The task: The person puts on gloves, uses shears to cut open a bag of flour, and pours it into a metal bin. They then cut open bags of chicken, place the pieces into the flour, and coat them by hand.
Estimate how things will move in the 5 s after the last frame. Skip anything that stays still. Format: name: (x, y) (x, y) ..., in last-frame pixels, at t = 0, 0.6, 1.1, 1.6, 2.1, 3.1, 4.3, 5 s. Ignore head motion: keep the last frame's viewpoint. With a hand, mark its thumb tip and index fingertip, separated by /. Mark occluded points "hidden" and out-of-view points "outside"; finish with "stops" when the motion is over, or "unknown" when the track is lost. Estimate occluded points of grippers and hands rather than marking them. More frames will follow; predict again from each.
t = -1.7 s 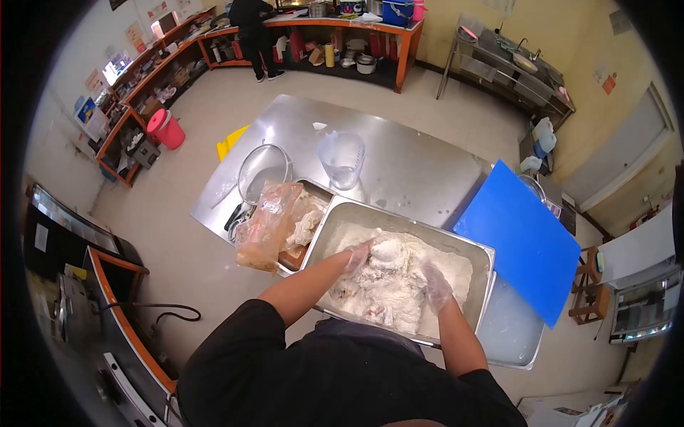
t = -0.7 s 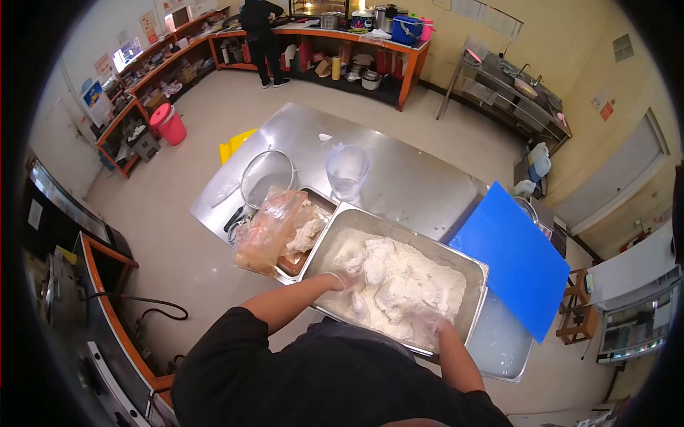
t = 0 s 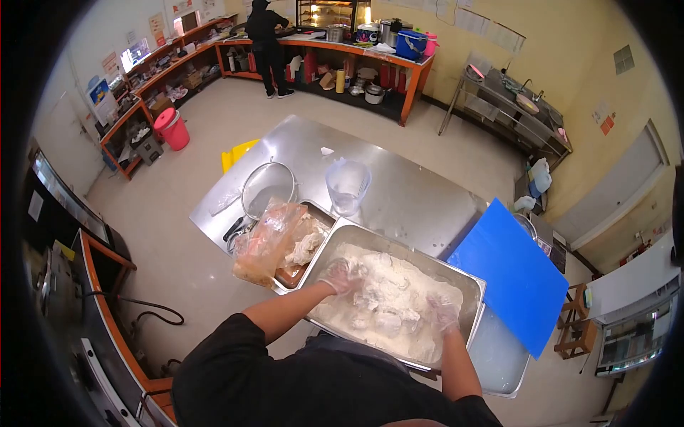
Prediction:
left hand: (363, 283)/(352, 268) (389, 284)/(394, 290) (368, 310)/(358, 306) (368, 323)/(374, 308) (368, 281)/(342, 269) (368, 283)/(362, 275) (381, 281)/(361, 274) (376, 320)/(372, 313)
right hand: (426, 298)/(432, 291) (410, 301)/(405, 301) (392, 326)/(389, 325) (395, 317)/(396, 301) (418, 308)/(419, 300) (424, 309)/(417, 315) (385, 300)/(385, 301) (391, 335)/(389, 333)

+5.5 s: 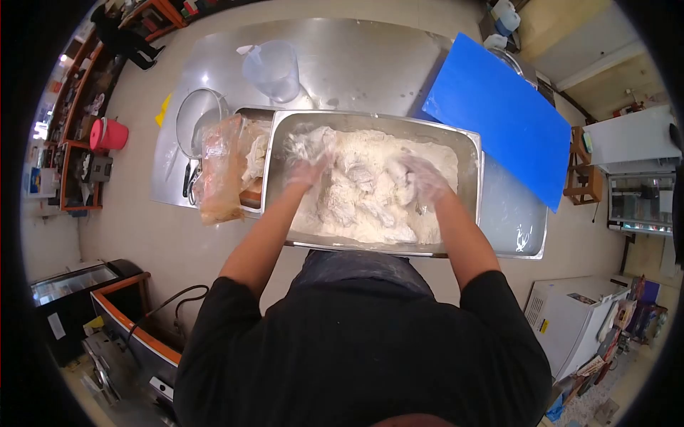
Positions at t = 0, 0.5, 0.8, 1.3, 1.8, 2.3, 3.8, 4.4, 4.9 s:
flour-coated chicken piece: hidden hidden hidden hidden (361, 204) (353, 204) (407, 193) (391, 146) (399, 152)
left hand: (331, 156)/(312, 154) (351, 164)/(359, 177) (341, 150)/(336, 161) (343, 129)/(327, 127) (332, 185)/(321, 176) (342, 192)/(336, 170) (405, 198)/(418, 192) (384, 155)/(380, 147) (387, 151)/(407, 148)
right hand: (405, 173)/(399, 159) (381, 183)/(373, 174) (377, 173)/(374, 169) (332, 185)/(342, 167) (378, 208)/(385, 195) (346, 200)/(353, 168) (430, 187)/(419, 185) (397, 149)/(395, 156) (398, 152)/(393, 145)

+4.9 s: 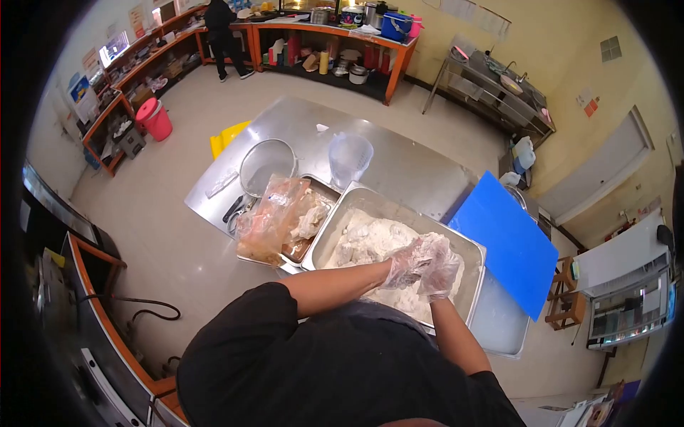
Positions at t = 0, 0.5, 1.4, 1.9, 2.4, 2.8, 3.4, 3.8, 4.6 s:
flour-coated chicken piece: (430, 252) (447, 275) (451, 266) stops
flour-coated chicken piece: hidden (411, 300) (414, 279) (415, 271) (436, 276) (453, 289) (446, 291) hidden hidden
flour-coated chicken piece: hidden hidden hidden hidden hidden hidden (419, 270) (416, 282) (441, 278)
left hand: (425, 247)/(438, 249) (405, 238)/(407, 262) (418, 281)/(412, 267) (422, 266)/(409, 255) (443, 284)/(445, 269) (416, 288)/(420, 272) (418, 281)/(418, 270) (411, 284)/(416, 269) (438, 284)/(440, 272)
right hand: (437, 247)/(432, 243) (448, 283)/(448, 276) (416, 279)/(418, 282) (415, 276)/(419, 265) (444, 263)/(427, 259) (473, 282)/(461, 286) (460, 290)/(448, 288) (418, 277)/(418, 271) (446, 276)/(437, 267)

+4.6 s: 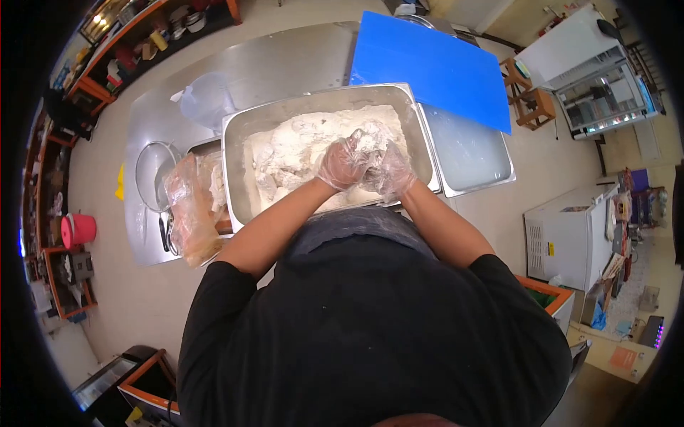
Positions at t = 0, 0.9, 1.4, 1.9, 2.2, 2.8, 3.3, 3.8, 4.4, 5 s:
flour-coated chicken piece: (371, 146) (404, 173) hidden hidden hidden hidden hidden hidden hidden hidden
flour-coated chicken piece: hidden (347, 178) (350, 162) (359, 159) (394, 158) hidden hidden hidden hidden hidden
flour-coated chicken piece: hidden hidden hidden hidden hidden (359, 164) (355, 158) (368, 157) (384, 149) (378, 165)
left hand: (369, 156)/(364, 141) (358, 188)/(347, 167) (348, 166)/(347, 152) (346, 160)/(351, 149) (339, 164)/(331, 149) (346, 170)/(347, 141) (349, 143)/(333, 141) (373, 144)/(360, 133) (373, 133)/(360, 130) (337, 132)/(324, 130)
right hand: (375, 140)/(360, 137) (388, 182)/(381, 169) (355, 164)/(352, 161) (368, 165)/(367, 158) (400, 166)/(397, 156) (375, 173)/(368, 161) (362, 168)/(359, 159) (377, 140)/(371, 137) (393, 149)/(393, 136) (385, 164)/(388, 158)

